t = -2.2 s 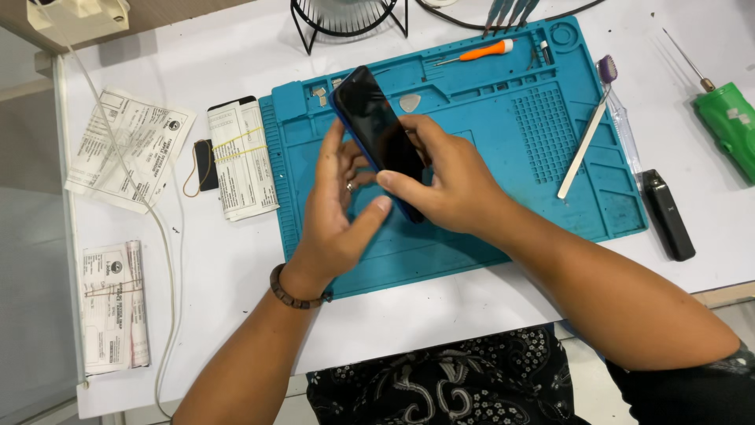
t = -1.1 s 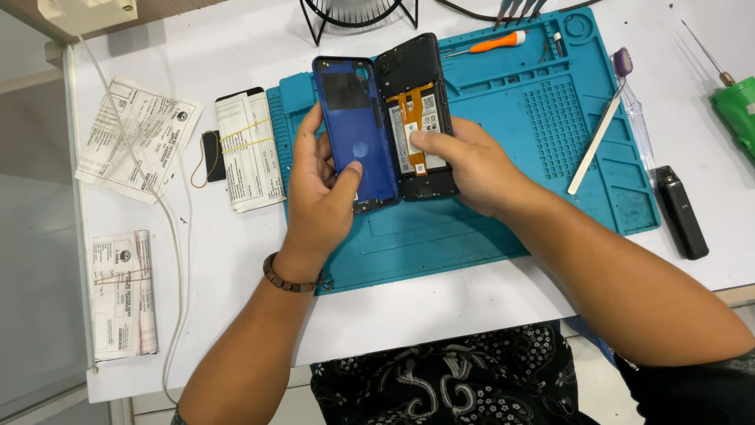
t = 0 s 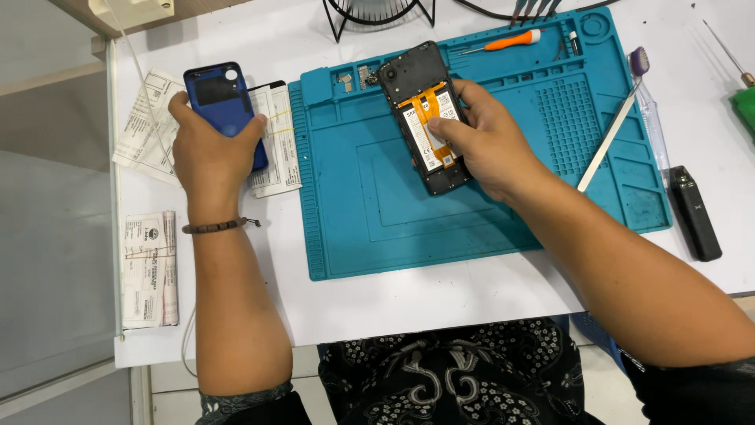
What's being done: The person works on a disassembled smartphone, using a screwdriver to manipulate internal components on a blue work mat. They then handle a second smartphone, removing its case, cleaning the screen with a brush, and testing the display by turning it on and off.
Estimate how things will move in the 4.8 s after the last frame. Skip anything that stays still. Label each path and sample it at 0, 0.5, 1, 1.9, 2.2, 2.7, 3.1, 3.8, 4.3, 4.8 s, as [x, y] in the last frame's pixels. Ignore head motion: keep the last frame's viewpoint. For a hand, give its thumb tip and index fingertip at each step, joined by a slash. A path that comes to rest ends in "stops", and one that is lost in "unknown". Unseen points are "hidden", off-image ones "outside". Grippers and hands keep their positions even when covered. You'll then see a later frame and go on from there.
blue phone back cover: [226, 118] [217, 135] [223, 131] [220, 139] stops
black smartphone body with exposed battery: [426, 118] [427, 125] [430, 149] [429, 162] [432, 163] [433, 177] stops
grey precision screwdriver: hidden hidden hidden hidden hidden hidden hidden [438, 95] [427, 119] [425, 125]
left hand: [261, 124]/[190, 105] [243, 141]/[190, 129] [240, 134]/[197, 128] [400, 207]/[391, 152] [398, 207]/[394, 152] [408, 216]/[396, 154] [410, 225]/[401, 161] [410, 226]/[401, 165] [417, 232]/[408, 172] [418, 234]/[406, 174]
right hand: [432, 129]/[430, 98] [432, 131]/[437, 96] [421, 208]/[428, 118] [440, 206]/[421, 146] [429, 199]/[422, 144] [579, 17]/[587, 0] outside/[561, 8] [416, 130]/[428, 96] [416, 152]/[424, 73] [416, 158]/[418, 90]

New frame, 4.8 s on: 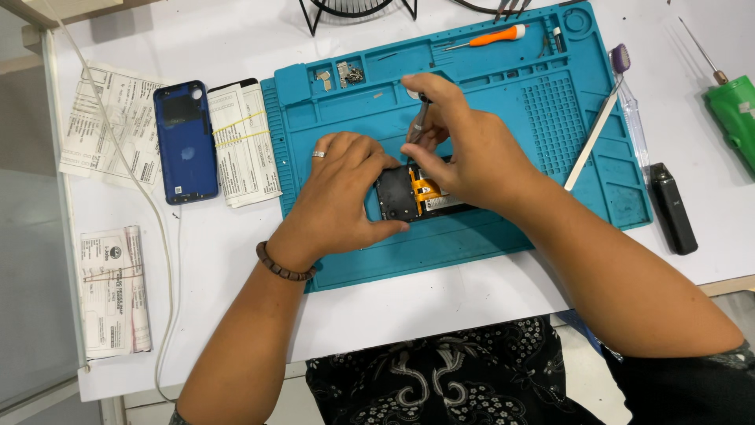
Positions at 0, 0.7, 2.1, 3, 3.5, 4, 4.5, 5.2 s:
grey precision screwdriver: [416, 126] [414, 140] [421, 135] [425, 137] [428, 135] stops
left hand: [410, 239]/[396, 177] [410, 223]/[401, 173] [410, 217]/[404, 178] [408, 211]/[398, 173] [383, 184]/[389, 168] [383, 185]/[389, 168] [384, 184]/[390, 168] [396, 180]/[394, 179]
right hand: [407, 161]/[409, 89] [412, 160]/[402, 127] [411, 151]/[417, 129] [405, 171]/[426, 130] [425, 163]/[425, 134] [421, 159]/[431, 123] [410, 157]/[435, 120] [424, 152]/[442, 118]

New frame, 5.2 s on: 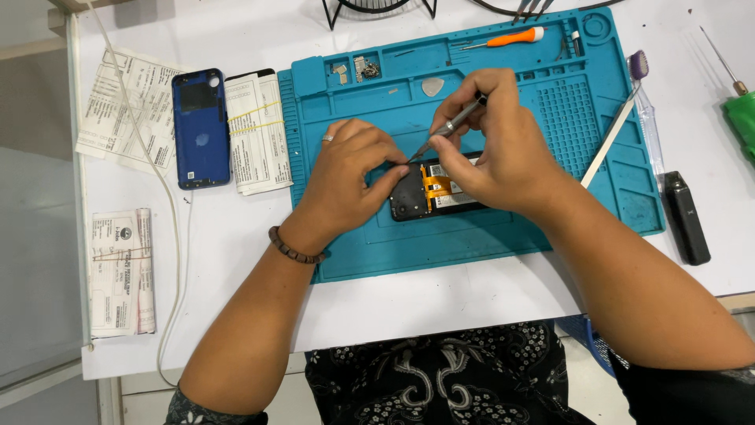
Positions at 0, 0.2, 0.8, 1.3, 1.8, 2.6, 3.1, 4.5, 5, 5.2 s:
grey precision screwdriver: [448, 128] [463, 110] [451, 120] [427, 139] [413, 142] [411, 139] [417, 137] [406, 148] stops
left hand: [408, 173]/[405, 173] [381, 156]/[381, 164] [317, 113]/[321, 111] [380, 175]/[383, 160] [396, 204]/[389, 173] [392, 196]/[382, 175] [386, 192]/[383, 179] stops
right hand: [437, 145]/[458, 111] [451, 124]/[488, 90] [437, 139]/[463, 104] [413, 161]/[433, 129] [399, 152]/[413, 133] [392, 152]/[408, 131] [401, 149]/[421, 127] [408, 165]/[401, 140] [404, 157]/[409, 136] [396, 158]/[409, 133]

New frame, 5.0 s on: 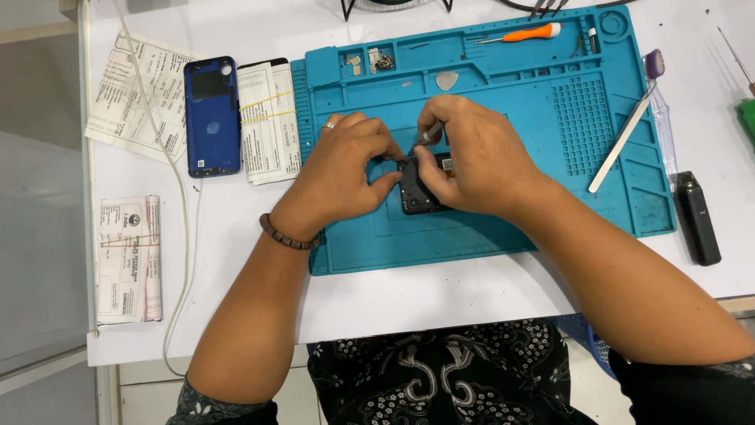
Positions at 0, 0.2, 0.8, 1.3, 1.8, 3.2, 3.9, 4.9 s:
black smartphone body with exposed battery: [452, 181] [452, 181] [452, 181] [452, 181] [452, 181] [452, 181] [444, 166] [441, 167]
grey precision screwdriver: [427, 136] [427, 136] [433, 132] [435, 129] [435, 132] [471, 124] [459, 132] [436, 147]
left hand: [399, 183]/[399, 169] [399, 184]/[396, 168] [399, 182]/[398, 168] [400, 183]/[399, 168] [401, 181]/[401, 165] [431, 210]/[421, 127] [425, 211]/[416, 147] [423, 210]/[418, 142]
right hand: [419, 149]/[426, 127] [412, 149]/[427, 124] [422, 144]/[432, 123] [424, 146]/[434, 124] [429, 144]/[440, 121] [458, 147]/[471, 114] [445, 151]/[462, 117] [423, 162]/[433, 133]

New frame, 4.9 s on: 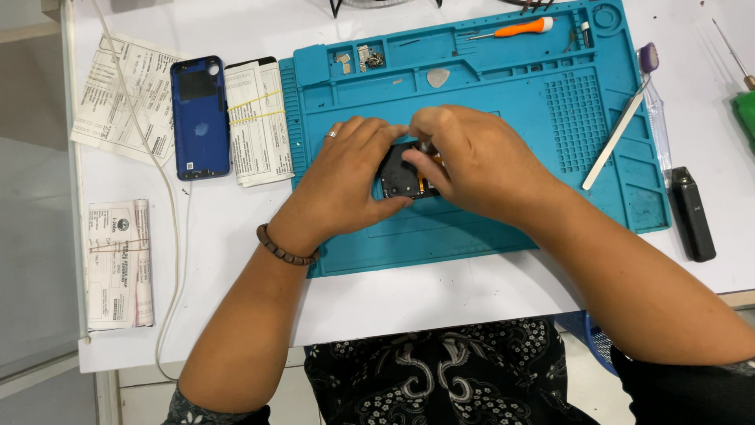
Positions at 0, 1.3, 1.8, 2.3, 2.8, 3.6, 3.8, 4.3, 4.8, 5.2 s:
black smartphone body with exposed battery: [432, 166] [434, 167] [434, 167] [434, 167] [434, 167] [434, 167] [434, 167] [434, 167] [438, 163] [359, 209]
grey precision screwdriver: [426, 146] [441, 139] [441, 134] [434, 148] [438, 140] [455, 127] [435, 146] [448, 142] [457, 141] [351, 197]
left hand: [415, 210]/[408, 142] [406, 188]/[405, 171] [409, 189]/[404, 173] [408, 187]/[408, 172] [407, 188]/[405, 176] [319, 114]/[321, 115] [315, 109]/[318, 115] [331, 118]/[328, 121] [409, 207]/[403, 148] [339, 263]/[306, 208]
right hand: [413, 162]/[422, 133] [417, 159]/[438, 129] [426, 149]/[436, 125] [440, 161]/[430, 134] [429, 155]/[437, 128] [440, 138]/[474, 112] [427, 153]/[454, 128] [449, 141]/[482, 124] [456, 138]/[492, 125] [338, 198]/[356, 177]

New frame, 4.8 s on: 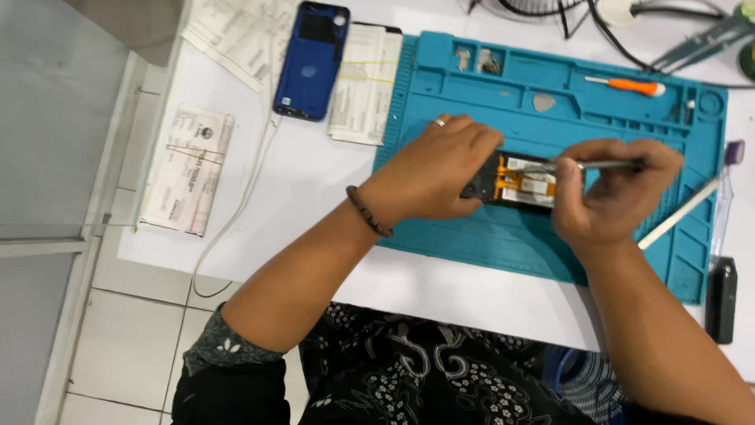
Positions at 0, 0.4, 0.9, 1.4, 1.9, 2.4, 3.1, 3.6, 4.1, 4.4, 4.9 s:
black smartphone body with exposed battery: [521, 181] [436, 198] [419, 203] [471, 189] [503, 178] stops
grey precision screwdriver: [572, 166] [456, 184] [422, 183] [477, 168] [523, 139] [513, 145] hidden hidden [515, 145] stops
left hand: [483, 211]/[500, 156] [404, 240]/[403, 181] [390, 247]/[378, 183] [435, 220]/[442, 160] [480, 197]/[495, 136] [469, 198]/[486, 131] [473, 204]/[476, 149] [468, 210]/[487, 159] [470, 194]/[482, 159] [467, 187]/[482, 160] [470, 183]/[482, 161]
right hand: [570, 163]/[616, 163] [443, 181]/[469, 168] [411, 183]/[428, 170] [468, 166]/[495, 152] [503, 140]/[527, 132] [493, 146]/[513, 137] [517, 154]/[508, 137] [533, 158]/[518, 144] [493, 164]/[516, 134] [506, 159]/[515, 137] [492, 161]/[519, 137]

